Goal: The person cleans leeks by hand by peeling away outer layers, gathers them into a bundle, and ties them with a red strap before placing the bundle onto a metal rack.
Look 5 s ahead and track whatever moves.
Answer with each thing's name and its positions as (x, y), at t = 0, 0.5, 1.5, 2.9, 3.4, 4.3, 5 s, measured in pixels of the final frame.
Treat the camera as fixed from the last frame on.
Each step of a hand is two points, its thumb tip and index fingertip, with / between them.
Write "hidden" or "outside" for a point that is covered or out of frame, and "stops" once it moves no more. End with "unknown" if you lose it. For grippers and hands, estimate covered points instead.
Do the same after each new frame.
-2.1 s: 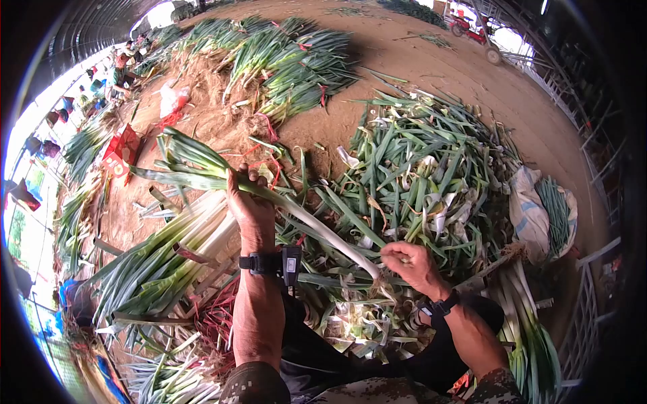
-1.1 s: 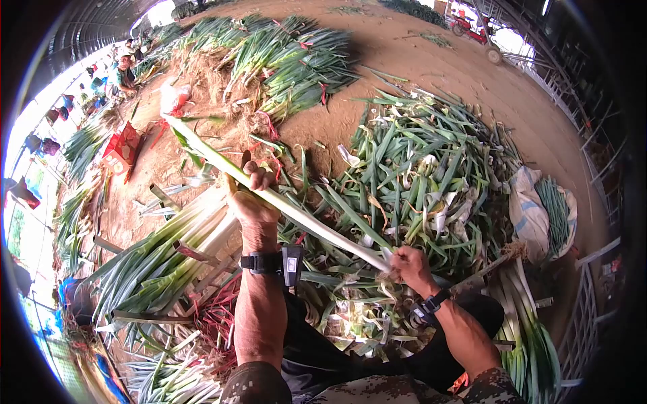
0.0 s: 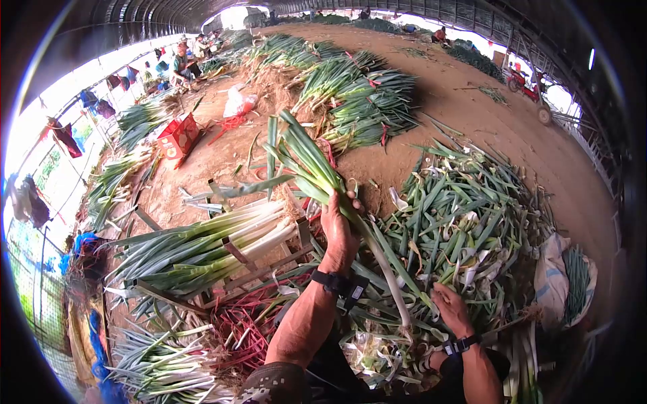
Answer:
long leek with white stalk: (352, 214) (381, 214) (361, 205) (360, 210) (362, 213) (332, 210) (342, 206)
left hand: (332, 192)/(340, 189) (367, 202)/(383, 209) (371, 194)/(371, 199) (365, 192)/(367, 199) (366, 193)/(369, 203) (317, 187)/(331, 190) (331, 186)/(342, 186)
right hand: (431, 298)/(436, 285) (397, 302)/(389, 302) (445, 283)/(441, 274) (428, 283)/(421, 275) (401, 285)/(420, 296) (422, 302)/(427, 271) (445, 285)/(460, 251)

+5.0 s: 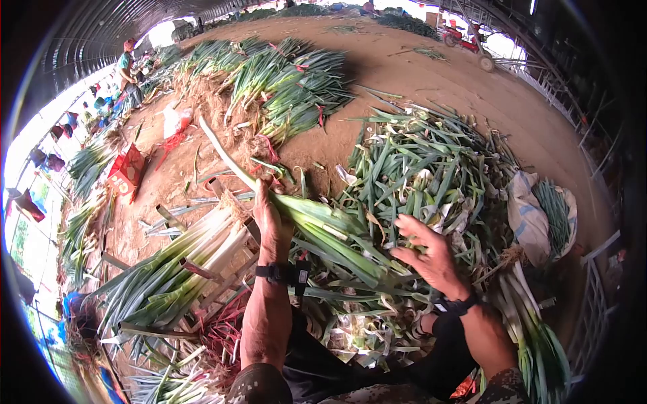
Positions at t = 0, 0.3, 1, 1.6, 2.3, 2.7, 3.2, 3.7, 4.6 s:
long leek with white stalk: (275, 199) (275, 199) (275, 207) (323, 210) (94, 189) (138, 254) (178, 267) (172, 266) (184, 264)
left hand: (258, 182)/(270, 179) (257, 180)/(270, 174) (266, 180)/(276, 189) (322, 199)/(335, 201) (91, 184)/(94, 172) (144, 253)/(147, 247) (188, 269)/(188, 265) (191, 269)/(191, 262) (204, 286)/(200, 280)
right hand: (394, 255)/(403, 216) (345, 299)/(338, 274) (385, 252)/(385, 234) (355, 274)/(366, 259) (381, 314)/(382, 314) (369, 326)/(372, 322) (369, 329)/(372, 329) (370, 328)/(372, 330) (365, 335)/(366, 333)

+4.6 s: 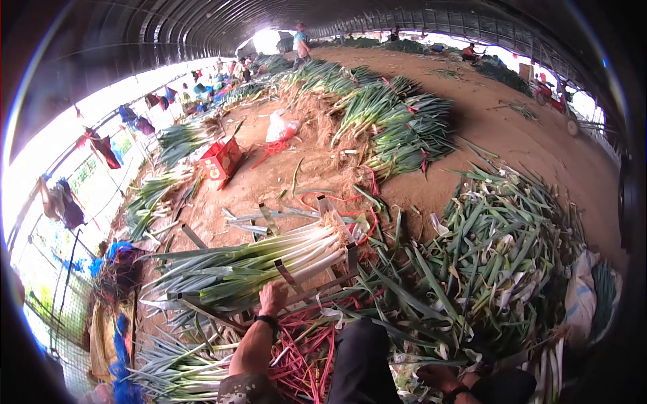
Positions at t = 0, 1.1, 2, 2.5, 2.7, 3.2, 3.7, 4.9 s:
bunch of leek peelings: (416, 378) (416, 378) (416, 378) (438, 334) (440, 335) (532, 196) (519, 222) hidden
left hand: (286, 290)/(283, 284) (310, 348)/(315, 351) (400, 369)/(384, 380) (409, 357)/(415, 372) (424, 344)/(430, 353) (520, 202)/(521, 210) (425, 237)/(425, 246) (451, 315)/(453, 317)
right hand: (418, 375)/(418, 374) (407, 393)/(405, 389) (463, 335)/(476, 322) (451, 324)/(459, 310) (440, 346)/(446, 346) (549, 199)/(557, 186) (489, 292)/(492, 287) (451, 323)/(449, 321)

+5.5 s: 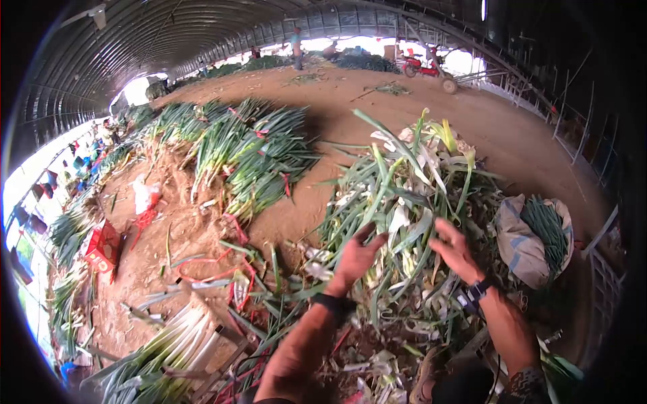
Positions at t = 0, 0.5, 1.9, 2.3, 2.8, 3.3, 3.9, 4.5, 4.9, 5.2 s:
bunch of loose leek leaves: (409, 187) (397, 279) hidden hidden hidden hidden hidden hidden hidden hidden
left hand: (380, 236)/(371, 225) (220, 360)/(230, 349) (254, 390)/(264, 391) (259, 380)/(267, 384) (274, 382)/(281, 386) (285, 377)/(292, 380) (279, 382)/(286, 384) stops
right hand: (432, 241)/(440, 220) (407, 354)/(400, 340) outside outside/(356, 391) (371, 384)/(367, 374) (374, 385)/(367, 374) (368, 388)/(363, 377) (366, 389)/(363, 379) stops

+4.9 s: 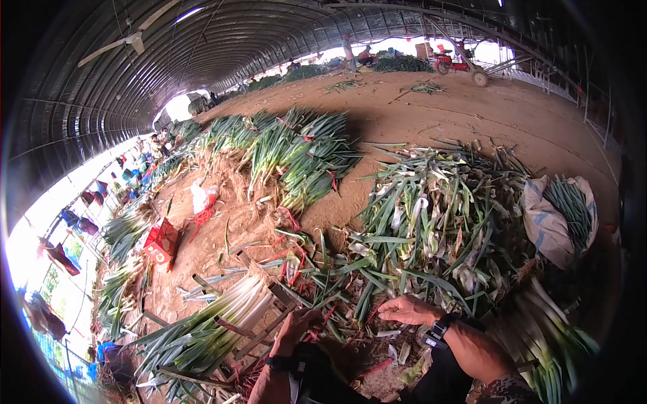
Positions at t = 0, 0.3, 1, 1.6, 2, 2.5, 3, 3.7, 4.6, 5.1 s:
left hand: (315, 309)/(321, 315) (315, 309)/(321, 315) (315, 310)/(321, 316) (313, 310)/(319, 315) (305, 313)/(310, 318) (279, 317)/(286, 317) (291, 260)/(295, 264) (319, 242)/(318, 245) (296, 212)/(297, 217) (307, 192)/(308, 197)
right hand: (380, 316)/(381, 313) (380, 317)/(381, 313) (380, 317)/(381, 314) (383, 317)/(383, 312) (405, 308)/(403, 306) (457, 318)/(453, 312) (400, 274)/(401, 277) (378, 237)/(377, 243) (372, 242)/(371, 249) (371, 241)/(370, 248)

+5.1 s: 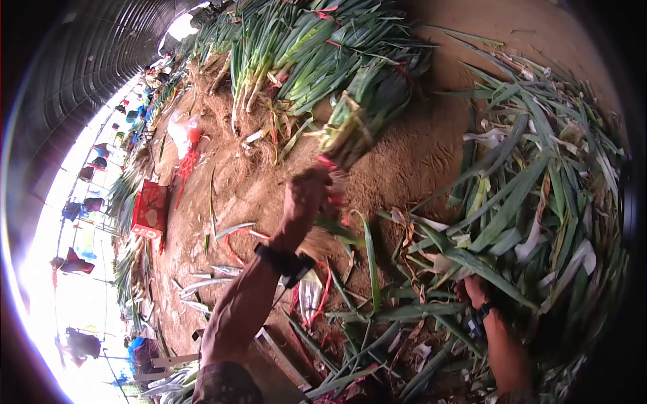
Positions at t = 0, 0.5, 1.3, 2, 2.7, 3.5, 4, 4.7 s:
leek bundle tied with red straps: (372, 106) (478, 354) hidden (474, 377) (475, 347) (467, 349) (474, 347) (476, 352)
left hand: (326, 172)/(331, 183) outside unknown
right hand: (464, 266)/(460, 281) (478, 343)/(476, 337) unknown

